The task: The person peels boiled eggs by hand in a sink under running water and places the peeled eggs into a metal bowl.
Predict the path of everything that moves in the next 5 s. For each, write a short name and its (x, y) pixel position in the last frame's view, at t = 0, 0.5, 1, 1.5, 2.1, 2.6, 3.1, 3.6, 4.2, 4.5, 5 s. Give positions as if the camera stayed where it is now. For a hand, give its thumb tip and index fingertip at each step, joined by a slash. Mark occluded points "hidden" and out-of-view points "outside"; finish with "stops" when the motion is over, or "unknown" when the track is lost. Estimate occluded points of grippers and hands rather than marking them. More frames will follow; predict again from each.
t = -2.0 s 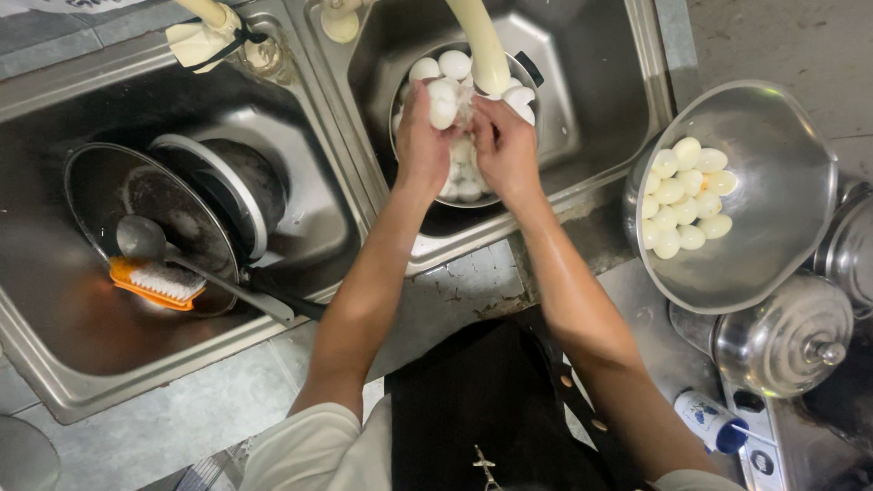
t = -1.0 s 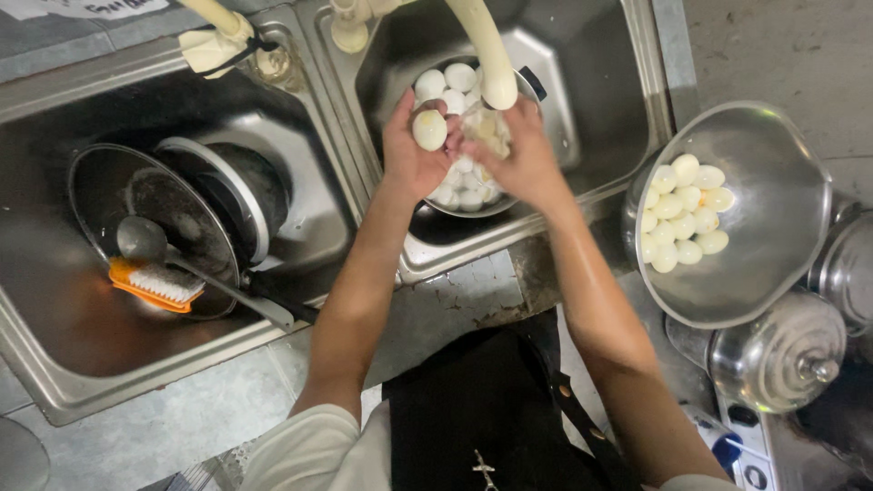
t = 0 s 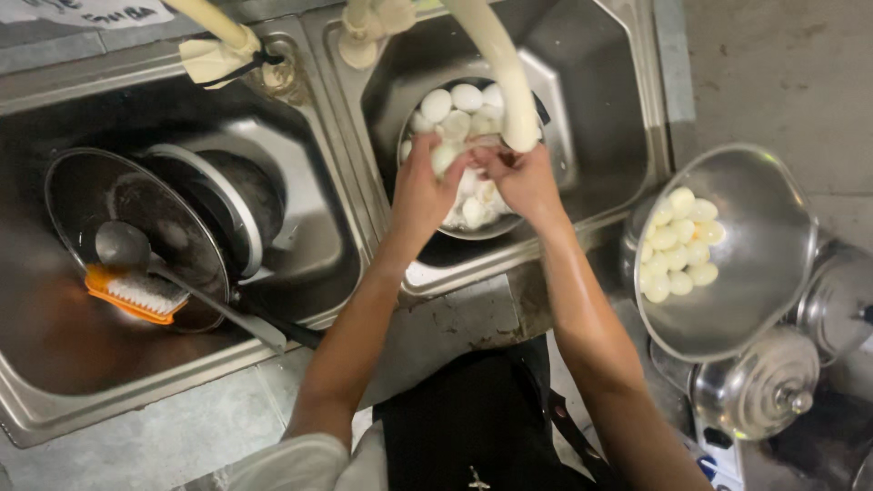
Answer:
boiled egg: (445, 158) (417, 173) (415, 164) (460, 193) (652, 238) (660, 222) stops
boiled egg: hidden hidden hidden hidden hidden (475, 167) (456, 151) (455, 107) (444, 125) (453, 140) (450, 122)
left hand: (467, 160)/(440, 140) (431, 178)/(414, 152) (427, 172)/(415, 149) (485, 197)/(482, 171) (658, 261)/(669, 227) (429, 125)/(432, 122) (441, 166)/(441, 112) (456, 131)/(443, 85) (445, 126)/(448, 92) (433, 113)/(440, 97) (415, 114)/(447, 105)
right hand: (479, 149)/(473, 143) (469, 31)/(463, 29) (497, 6)/outside (471, 187)/(468, 165) (506, 186)/(509, 173) (453, 186)/(478, 151) (460, 148)/(448, 158) (449, 117)/(452, 110) (473, 125)/(482, 114) (461, 130)/(457, 127) (445, 141)/(457, 132)

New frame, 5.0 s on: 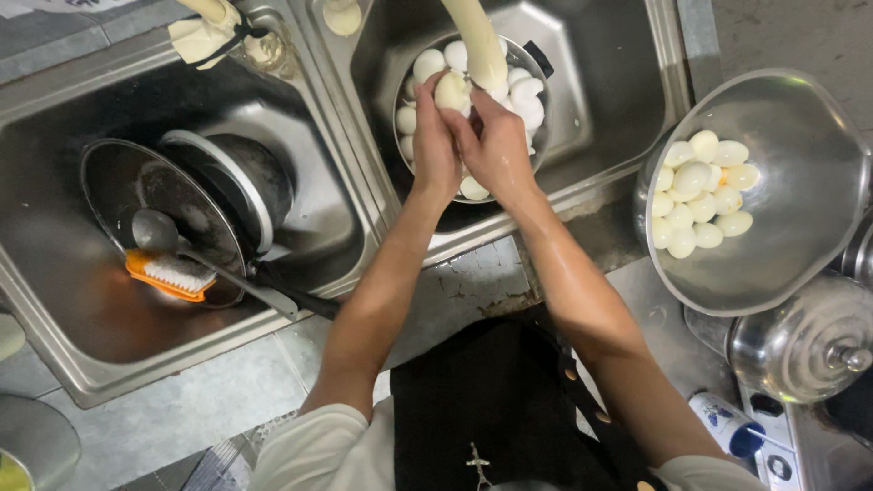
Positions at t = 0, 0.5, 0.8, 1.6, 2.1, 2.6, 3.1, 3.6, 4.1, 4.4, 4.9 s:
boiled egg: (452, 94) (443, 101) (442, 114) (478, 104) (703, 206) (735, 229) stops
boiled egg: hidden hidden hidden hidden hidden (542, 161) (453, 106) (454, 121) (457, 124) (463, 127) (441, 139)
left hand: (417, 89)/(451, 75) (415, 77)/(450, 79) (416, 74)/(447, 92) (454, 86)/(474, 80) (496, 152)/(497, 142) (523, 169)/(534, 150) (421, 103)/(441, 97) (440, 105)/(443, 101) (443, 107)/(453, 96) (452, 113)/(458, 100) (423, 95)/(460, 103)
right hand: (447, 115)/(460, 104) (471, 120)/(470, 102) (469, 134)/(482, 94) (463, 117)/(474, 80) (676, 194)/(705, 174) (667, 203)/(676, 188) (450, 122)/(462, 94) (462, 124)/(461, 99) (482, 114)/(470, 108) (481, 109)/(474, 112) (464, 142)/(468, 118)

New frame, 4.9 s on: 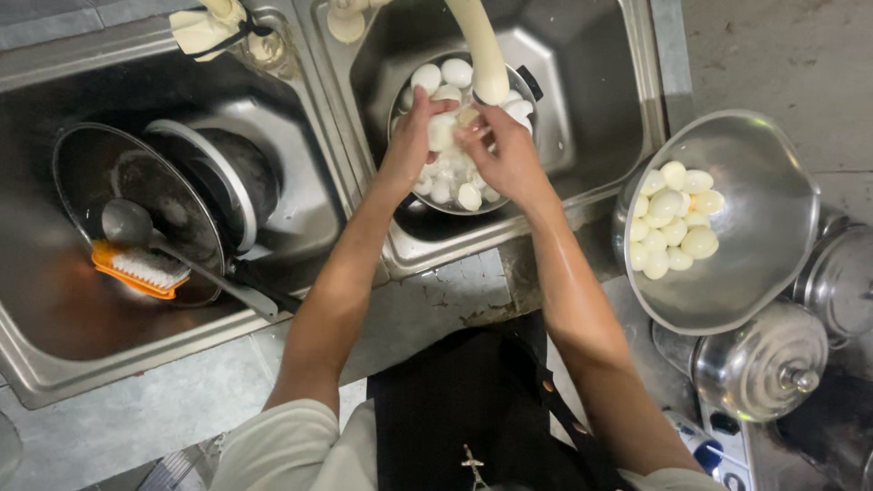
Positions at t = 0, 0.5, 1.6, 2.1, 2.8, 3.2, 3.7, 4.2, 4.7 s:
boiled egg: (441, 132) (423, 124) (510, 108) (578, 176) (671, 268) stops
boiled egg: (426, 79) (426, 79) (426, 79) (430, 131) (435, 189) (439, 119) (436, 128) (414, 133) (431, 133)
left hand: (423, 91)/(456, 104) (404, 83)/(437, 100) (416, 85)/(428, 81) (454, 81)/(453, 54) (421, 170)/(416, 144) (441, 141)/(433, 88) (445, 147)/(434, 96) (417, 140)/(409, 108) (410, 120)/(422, 108)
right hand: (459, 139)/(464, 117) (466, 137)/(467, 112) (494, 97)/(490, 97) (699, 205)/(687, 216) (440, 197)/(436, 164) (442, 126)/(440, 109) (450, 119)/(442, 116) (452, 130)/(457, 126) (442, 143)/(442, 123)

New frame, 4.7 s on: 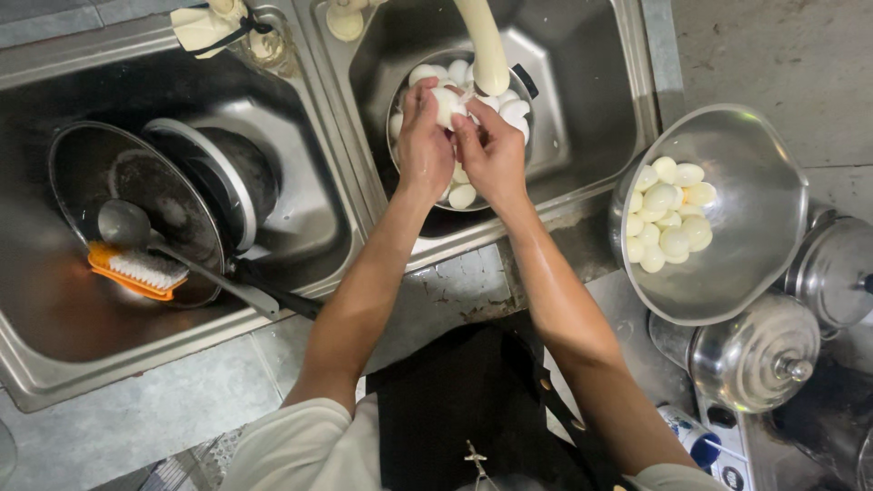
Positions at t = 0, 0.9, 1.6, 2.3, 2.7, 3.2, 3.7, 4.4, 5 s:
boiled egg: (446, 106) (467, 133) (438, 121) (456, 113) (431, 125) (429, 127) (487, 129) (671, 202) (658, 287)
left hand: (422, 95)/(435, 84) (448, 86)/(473, 115) (422, 86)/(459, 91) (447, 87)/(463, 86) (420, 107)/(439, 101) (415, 129)/(429, 102) (464, 125)/(468, 84) (464, 114)/(469, 106) (456, 109)/(443, 76)
right hand: (456, 118)/(455, 98) (470, 139)/(465, 108) (460, 133)/(465, 114) (499, 146)/(502, 132) (467, 132)/(465, 121) (430, 121)/(429, 88) (470, 137)/(491, 107) (645, 204)/(676, 183) (541, 189)/(555, 157)

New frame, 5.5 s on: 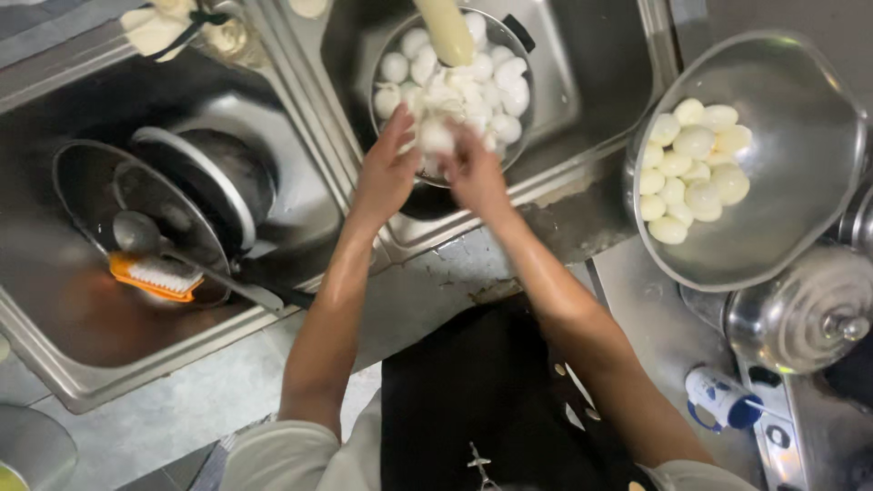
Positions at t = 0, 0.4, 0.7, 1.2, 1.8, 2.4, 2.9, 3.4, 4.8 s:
boiled egg: (435, 136) (429, 110) (414, 110) (425, 122) (406, 119) (412, 137) (390, 141) (410, 122) (414, 114)
left hand: (416, 147)/(401, 101) (433, 132)/(428, 75) (440, 127)/(427, 67) (449, 140)/(433, 83) (395, 95)/(428, 88) (380, 88)/(435, 92) (371, 85)/(412, 109) (408, 86)/(431, 84) (408, 97)/(426, 85)
right hand: (438, 156)/(442, 126) (428, 123)/(440, 110) (434, 103)/(437, 121) (463, 99)/(466, 111) (435, 118)/(432, 96) (431, 143)/(436, 114) (436, 149)/(446, 96) (455, 120)/(466, 85) (422, 112)/(425, 82)

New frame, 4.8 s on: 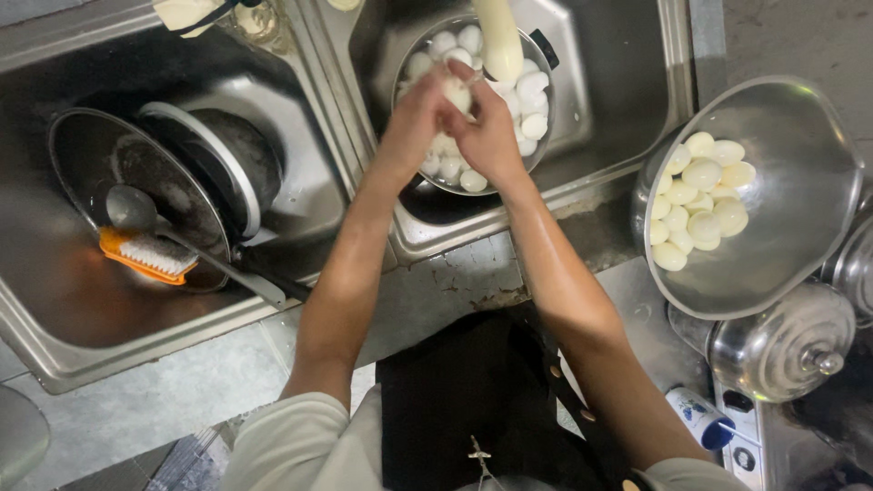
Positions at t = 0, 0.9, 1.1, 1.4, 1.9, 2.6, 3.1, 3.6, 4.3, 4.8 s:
boiled egg: (456, 95) (699, 206) stops
boiled egg: hidden (444, 89) (443, 90) (438, 156) (458, 90) (456, 98) (457, 97) (449, 107) (444, 97) (440, 102)
left hand: (434, 83)/(452, 74) (452, 100)/(443, 65) (451, 99)/(445, 72) (428, 110)/(429, 83) (458, 118)/(454, 63) (466, 117)/(450, 68) (463, 119)/(450, 68) (413, 78)/(438, 61) (406, 83)/(444, 73) (398, 79)/(442, 83)
right hand: (448, 99)/(455, 70) (636, 166)/(645, 146) (505, 148)/(514, 116) (432, 164)/(440, 125) (453, 102)/(460, 108) (462, 96)/(465, 108) (483, 88)/(479, 97) (449, 108)/(451, 97) (447, 115)/(452, 79) (460, 109)/(477, 78)

